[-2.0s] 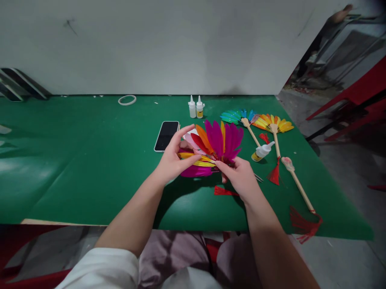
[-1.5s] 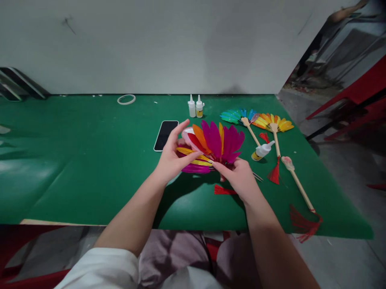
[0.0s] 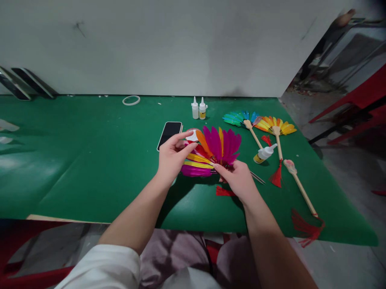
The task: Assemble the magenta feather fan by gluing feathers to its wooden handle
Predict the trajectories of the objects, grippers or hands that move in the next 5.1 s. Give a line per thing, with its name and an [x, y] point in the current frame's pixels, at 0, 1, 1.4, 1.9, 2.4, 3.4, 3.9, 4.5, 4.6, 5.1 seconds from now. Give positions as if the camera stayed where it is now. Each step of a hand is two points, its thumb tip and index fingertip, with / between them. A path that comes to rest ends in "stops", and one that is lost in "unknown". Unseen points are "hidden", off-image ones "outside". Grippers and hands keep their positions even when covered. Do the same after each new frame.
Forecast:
magenta feather fan with wooden handle and red tassel: [212, 159] [212, 160] [212, 161] [209, 163] [209, 164] [207, 167] stops
left hand: [196, 144]/[193, 132] [197, 143]/[194, 145] [199, 145]/[195, 147] [194, 142]/[194, 139] [200, 147]/[197, 145] [200, 148]/[198, 149] [203, 149]/[198, 153] stops
right hand: [214, 164]/[215, 167] [213, 165]/[215, 169] [214, 165]/[217, 169] [212, 167]/[213, 171] [212, 167]/[213, 172] [210, 170]/[211, 173] [211, 169]/[211, 173] [212, 166]/[215, 177] [215, 163]/[219, 180] [211, 170]/[214, 178]

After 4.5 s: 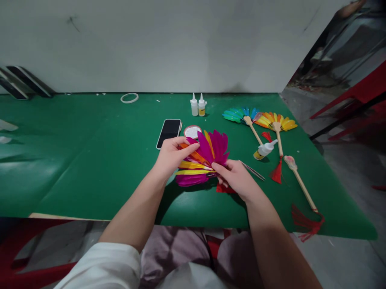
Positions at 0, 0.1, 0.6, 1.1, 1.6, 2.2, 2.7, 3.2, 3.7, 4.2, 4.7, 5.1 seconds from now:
magenta feather fan with wooden handle and red tassel: [206, 163] [206, 163] [206, 164] [204, 168] [205, 165] [207, 160] [206, 161] [206, 162] [207, 161] [209, 159] [220, 157] [222, 157]
left hand: [201, 144]/[196, 149] [201, 145]/[196, 148] [202, 146]/[196, 150] [199, 146]/[199, 137] [199, 147]/[198, 131] [203, 154]/[200, 127] [199, 147]/[198, 127] [196, 143]/[194, 127] [199, 144]/[198, 130] [205, 148]/[203, 128] [210, 142]/[207, 123] [215, 139]/[212, 136]
right hand: [212, 163]/[215, 174] [214, 160]/[219, 177] [211, 167]/[214, 174] [210, 170]/[214, 178] [210, 167]/[216, 176] [213, 165]/[216, 171] [212, 166]/[215, 172] [212, 166]/[212, 171] [211, 164]/[212, 168] [213, 165]/[214, 167] [223, 162]/[223, 167] [226, 163]/[225, 166]

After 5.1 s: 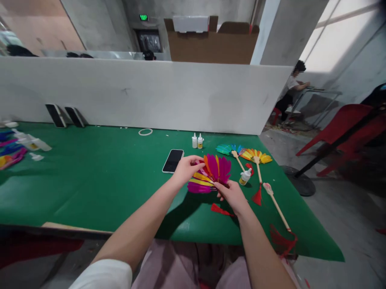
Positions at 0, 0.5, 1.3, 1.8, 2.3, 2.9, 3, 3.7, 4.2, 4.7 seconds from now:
magenta feather fan with wooden handle and red tassel: [212, 178] [212, 178] [213, 178] [217, 173] [206, 173] [207, 179] [206, 179] [207, 180] [207, 179] [199, 167]
left hand: [207, 164]/[205, 162] [208, 162]/[207, 153] [213, 165]/[213, 162] [192, 161]/[196, 158] [203, 173]/[196, 166] [194, 172]/[189, 163] [200, 178]/[204, 172] [201, 182]/[208, 174] [193, 172]/[198, 167] [204, 171]/[207, 174]
right hand: [214, 182]/[214, 186] [215, 182]/[215, 186] [216, 182]/[216, 185] [223, 180]/[220, 171] [211, 188]/[209, 172] [210, 192]/[208, 191] [209, 193]/[207, 191] [205, 195]/[210, 183] [208, 193]/[212, 199] [201, 181]/[204, 188]

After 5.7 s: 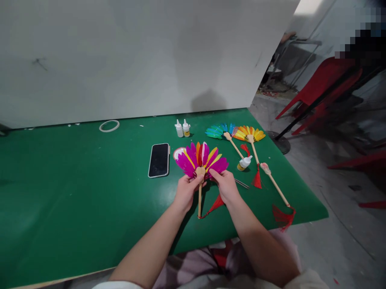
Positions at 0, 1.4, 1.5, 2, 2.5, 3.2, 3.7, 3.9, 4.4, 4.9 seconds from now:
magenta feather fan with wooden handle and red tassel: [201, 168] [213, 182] [214, 184] [212, 180] [212, 179] [212, 178] [215, 181] stops
left hand: [204, 175]/[203, 171] [214, 192]/[213, 187] [214, 195]/[214, 188] [212, 189]/[212, 185] [211, 187]/[211, 181] [212, 185]/[211, 181] [215, 189]/[214, 185] stops
right hand: [209, 169]/[208, 169] [228, 163]/[230, 167] [229, 164]/[231, 167] [238, 160]/[234, 167] [228, 167]/[229, 172] [221, 166]/[222, 169] [222, 169]/[228, 172] [222, 169]/[227, 171] [221, 170]/[226, 173] [221, 170]/[222, 173]

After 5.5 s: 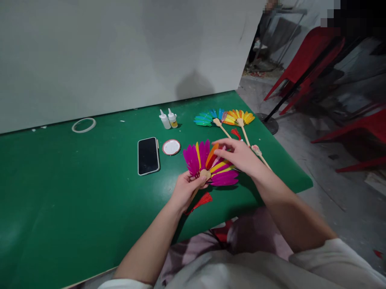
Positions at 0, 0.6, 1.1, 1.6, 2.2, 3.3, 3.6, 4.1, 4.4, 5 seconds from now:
magenta feather fan with wooden handle and red tassel: [207, 170] [200, 165] [197, 170] stops
left hand: [208, 177]/[206, 172] [201, 178]/[198, 175] [192, 171]/[192, 159] [194, 168]/[193, 156] [193, 161]/[195, 154] [195, 159]/[200, 152] [196, 162]/[200, 156] [198, 160]/[203, 154] [197, 161]/[200, 156] [195, 159]/[198, 155]
right hand: [216, 151]/[215, 147] [204, 189]/[202, 173] [210, 189]/[206, 184] [200, 187]/[199, 169] [203, 185]/[199, 170] stops

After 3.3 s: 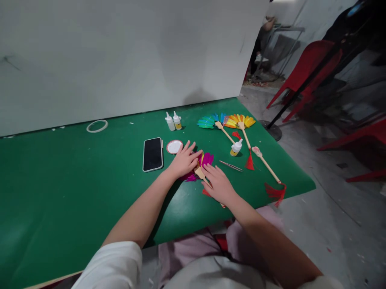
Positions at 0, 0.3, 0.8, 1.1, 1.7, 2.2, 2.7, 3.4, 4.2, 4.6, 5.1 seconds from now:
left hand: [197, 158]/[202, 152] [197, 161]/[202, 155] [200, 159]/[204, 154] [198, 160]/[202, 156] [197, 158]/[200, 155] [198, 158]/[203, 155] [195, 158]/[199, 154] [195, 161]/[199, 158] [199, 165]/[207, 159] [201, 167]/[208, 161] [206, 164]/[210, 159]
right hand: [203, 182]/[200, 169] [204, 182]/[200, 169] [203, 182]/[200, 169] [203, 181]/[200, 169] [203, 182]/[200, 169] [203, 182]/[200, 169] [202, 183]/[200, 169] [204, 157]/[200, 152] [203, 185]/[202, 170] [201, 187]/[202, 173] [202, 187]/[200, 175]

